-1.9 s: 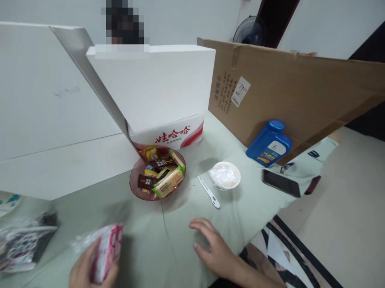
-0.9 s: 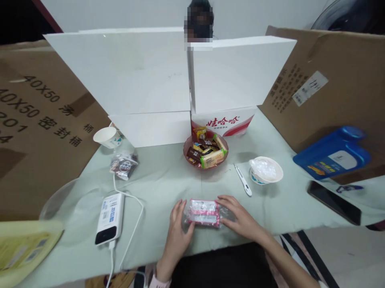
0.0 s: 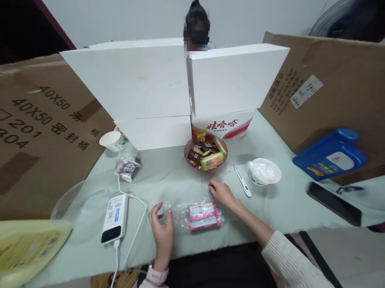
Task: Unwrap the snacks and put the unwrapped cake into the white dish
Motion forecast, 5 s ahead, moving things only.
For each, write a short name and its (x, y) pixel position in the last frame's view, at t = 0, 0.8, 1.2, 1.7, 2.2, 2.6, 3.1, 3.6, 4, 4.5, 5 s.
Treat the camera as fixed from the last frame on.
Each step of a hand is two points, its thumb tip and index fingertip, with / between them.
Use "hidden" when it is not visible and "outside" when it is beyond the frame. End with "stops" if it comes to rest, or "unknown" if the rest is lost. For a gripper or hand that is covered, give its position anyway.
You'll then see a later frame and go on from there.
pink snack packets: (203, 216) (201, 214) (198, 220) (205, 151) (200, 150) stops
clear plastic wrap: (192, 215) (193, 206) (191, 217) (201, 211) (203, 215) (200, 208) (197, 209) (200, 208) (197, 213) (213, 242) (201, 217)
left hand: (169, 211)/(164, 206) (186, 237)/(192, 238) (196, 265)/(201, 250) (185, 252)/(203, 234) (175, 258)/(186, 251) (175, 223)/(176, 229) (171, 202)/(167, 192) (192, 224)/(191, 206) (209, 235)/(216, 216) (208, 260)/(214, 241) (187, 222)/(193, 223)
right hand: (212, 187)/(209, 189) (210, 218)/(206, 208) (205, 232)/(201, 214) (213, 162)/(211, 163) (244, 237)/(234, 232) (235, 207)/(235, 217) (224, 189)/(225, 183) (223, 222)/(219, 201) (228, 236)/(220, 234) (236, 249)/(229, 251) (211, 207)/(209, 198)

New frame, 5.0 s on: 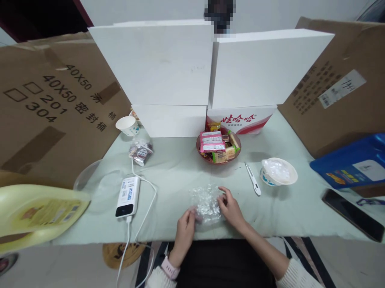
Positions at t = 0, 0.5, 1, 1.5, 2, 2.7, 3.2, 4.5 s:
clear plastic wrap: (206, 206) (203, 199) (207, 205) (209, 202) (207, 200) (214, 213) (221, 225) (274, 167)
left hand: (194, 208)/(199, 210) (199, 214)/(206, 201) (200, 230)/(204, 213) (196, 206)/(197, 203) (194, 206)/(197, 195) (213, 211)/(216, 217) (214, 215)/(214, 212) (203, 233)/(204, 229)
right hand: (218, 197)/(217, 189) (215, 215)/(208, 201) (222, 221)/(217, 221) (226, 201)/(222, 195) (223, 202)/(219, 191) (221, 208)/(222, 201) (221, 217)/(221, 213) (277, 172)/(272, 167)

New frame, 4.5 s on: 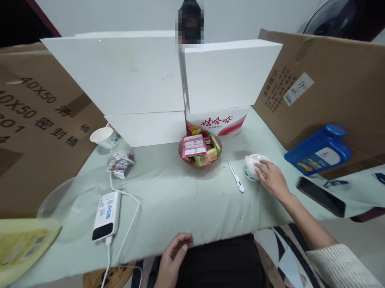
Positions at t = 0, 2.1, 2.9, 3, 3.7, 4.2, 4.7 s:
clear plastic wrap: (253, 164) (242, 145) stops
red and silver snack packets: (120, 165) (158, 189) (193, 211) (196, 207) stops
clear plastic wrap: (119, 162) (157, 187) (191, 209) (189, 209) (201, 215) (196, 224) (200, 226)
white paper bowl: (255, 170) (241, 151) stops
left hand: (186, 243)/(190, 238) (150, 189)/(154, 182) (183, 210)/(183, 202) (177, 210)/(180, 203) (179, 245)/(190, 245) (182, 239)/(190, 234) (174, 206)/(181, 196)
right hand: (255, 169)/(252, 165) (197, 200)/(195, 192) (198, 203)/(197, 198) (203, 200)/(200, 192) (230, 201)/(225, 194) (223, 245)/(225, 241) (209, 206)/(200, 195)

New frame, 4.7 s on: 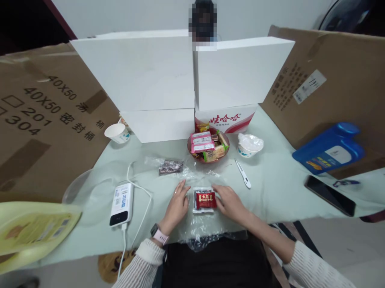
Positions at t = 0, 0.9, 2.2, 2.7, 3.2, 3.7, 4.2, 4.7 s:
red and silver snack packets: (205, 200) (237, 142) (217, 135) stops
clear plastic wrap: (208, 216) (208, 216) (212, 208) (212, 217) (212, 211) (212, 213) (206, 205) (207, 216)
left hand: (183, 197)/(190, 188) (185, 216)/(191, 206) (173, 201)/(177, 203) (175, 229)/(186, 218) (192, 214)/(194, 197) (185, 196)/(188, 197) (183, 223)/(190, 205) (215, 240)/(226, 232)
right hand: (216, 198)/(208, 188) (233, 148)/(234, 137) (238, 192)/(234, 197) (246, 230)/(242, 227) (231, 217)/(230, 195) (238, 195)/(235, 197) (237, 222)/(231, 224) (239, 236)/(229, 224)

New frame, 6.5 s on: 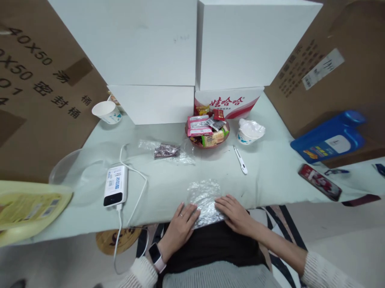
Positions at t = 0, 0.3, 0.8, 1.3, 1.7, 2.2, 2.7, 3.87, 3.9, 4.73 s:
clear plastic wrap: (205, 202) (206, 192) (205, 183) (209, 185) (219, 201) (218, 197) (245, 124) (253, 123) stops
dark brown snack packets: (167, 151) (167, 151) (167, 151) (167, 151) (167, 151) (167, 151) (167, 151) (194, 171) (194, 171) (197, 182)
clear plastic wrap: (166, 151) (166, 151) (166, 151) (166, 151) (166, 151) (166, 151) (166, 151) (194, 175) (194, 174) (194, 177)
left hand: (189, 223)/(201, 214) (189, 199)/(193, 198) (199, 201)/(204, 187) (202, 197)/(202, 185) (212, 199)/(214, 206) (202, 188)/(221, 198) (188, 185)/(198, 184) (190, 176)/(189, 167) (190, 176)/(189, 167) (184, 163)/(188, 159)
right hand: (227, 218)/(214, 208) (222, 192)/(218, 191) (215, 192)/(211, 181) (213, 193)/(207, 191) (216, 190)/(216, 190) (217, 205)/(208, 204) (246, 131)/(246, 130) (207, 179)/(203, 174) (208, 178)/(202, 174) (206, 186)/(198, 178)

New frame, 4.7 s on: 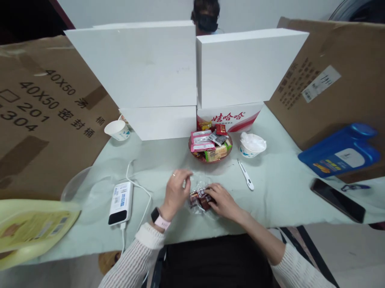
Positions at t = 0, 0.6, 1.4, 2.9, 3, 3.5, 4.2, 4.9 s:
dark brown snack packets: (202, 198) (196, 199) (258, 145) (207, 137) stops
clear plastic wrap: (199, 194) (198, 199) (206, 203) (207, 204) (207, 206) (210, 213) (200, 204) (201, 206)
left hand: (188, 179)/(192, 175) (189, 233)/(191, 231) (185, 223)/(189, 212) (180, 207)/(180, 193) (188, 224)/(188, 205) (181, 237)/(188, 234) (175, 206)/(175, 211) (169, 205)/(164, 197)
right hand: (212, 203)/(203, 194) (204, 206)/(200, 201) (257, 151)/(260, 143) (238, 221)/(231, 223) (241, 222)/(235, 224) (255, 234)/(242, 220) (229, 191)/(228, 191) (232, 192)/(234, 180)

